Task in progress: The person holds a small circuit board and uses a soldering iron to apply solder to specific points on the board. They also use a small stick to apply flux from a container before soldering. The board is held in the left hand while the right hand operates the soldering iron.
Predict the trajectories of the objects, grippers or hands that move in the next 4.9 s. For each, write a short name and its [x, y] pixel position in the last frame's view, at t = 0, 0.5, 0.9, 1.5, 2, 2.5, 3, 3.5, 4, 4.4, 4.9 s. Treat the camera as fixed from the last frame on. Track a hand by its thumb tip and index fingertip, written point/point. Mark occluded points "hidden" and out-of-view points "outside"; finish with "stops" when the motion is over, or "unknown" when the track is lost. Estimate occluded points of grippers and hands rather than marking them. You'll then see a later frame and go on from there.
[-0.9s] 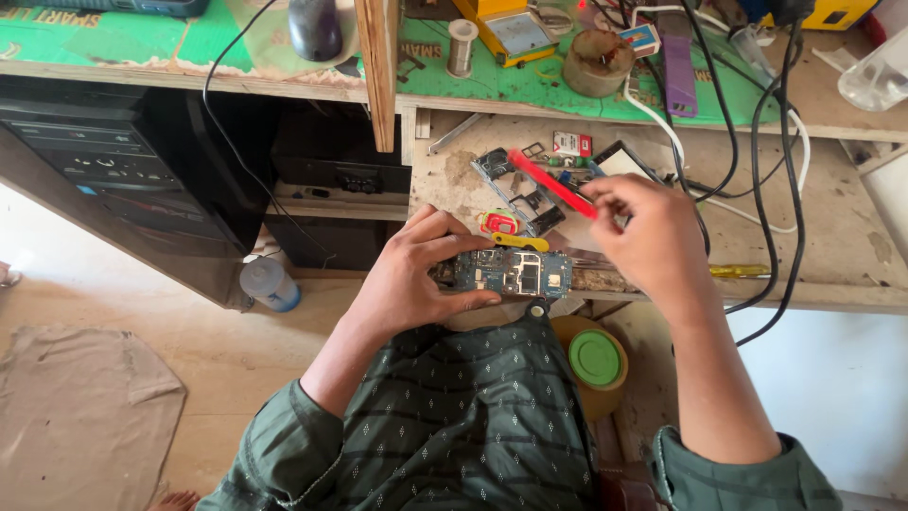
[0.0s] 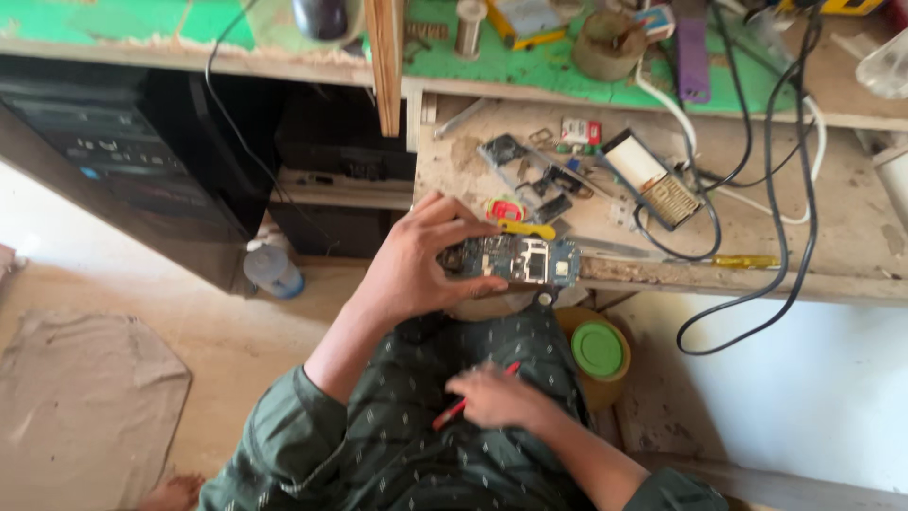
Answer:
red-handled brush: [475, 396] [650, 338] outside hidden hidden hidden [805, 265] [586, 296] [591, 289] stops
left hand: [502, 289]/[500, 227] [497, 287]/[495, 227] [485, 278]/[485, 226] [490, 284]/[488, 228] [492, 290]/[490, 231] [492, 290]/[490, 232] [488, 295]/[489, 236] stops
right hand: [468, 406]/[447, 388] [511, 394]/[479, 359] outside [886, 31]/[859, 61] [866, 40]/[843, 69] [874, 54]/[848, 83] [870, 178]/[823, 197] [554, 261]/[560, 254] [550, 246]/[557, 240] [542, 250]/[552, 249] [544, 247]/[551, 246]

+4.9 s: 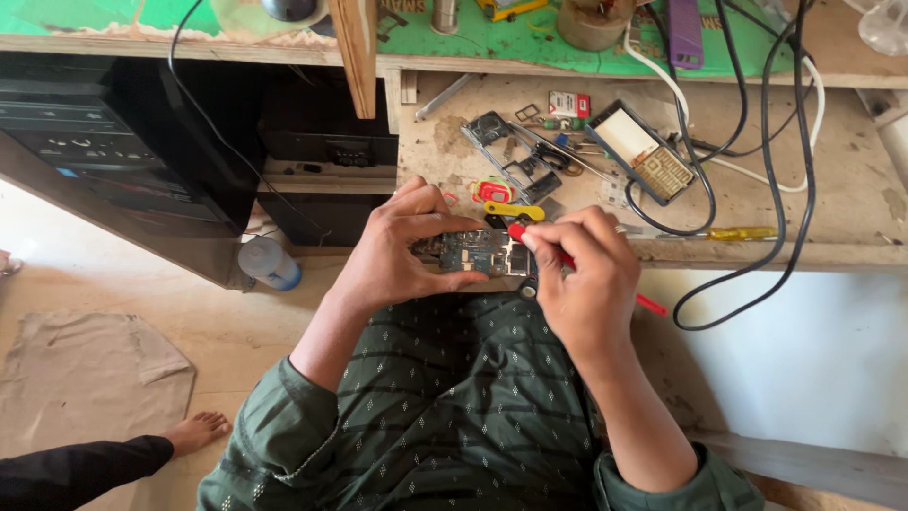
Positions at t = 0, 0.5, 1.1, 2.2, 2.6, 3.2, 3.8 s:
red-handled brush: [586, 268] [587, 271] [606, 262] [574, 269] [575, 267] [582, 264] [588, 238]
right hand: [535, 229]/[542, 227] [540, 227]/[543, 225] [562, 218]/[570, 218] [526, 230]/[530, 225] [524, 229]/[528, 224] [524, 228]/[529, 223] [537, 208]/[540, 203]

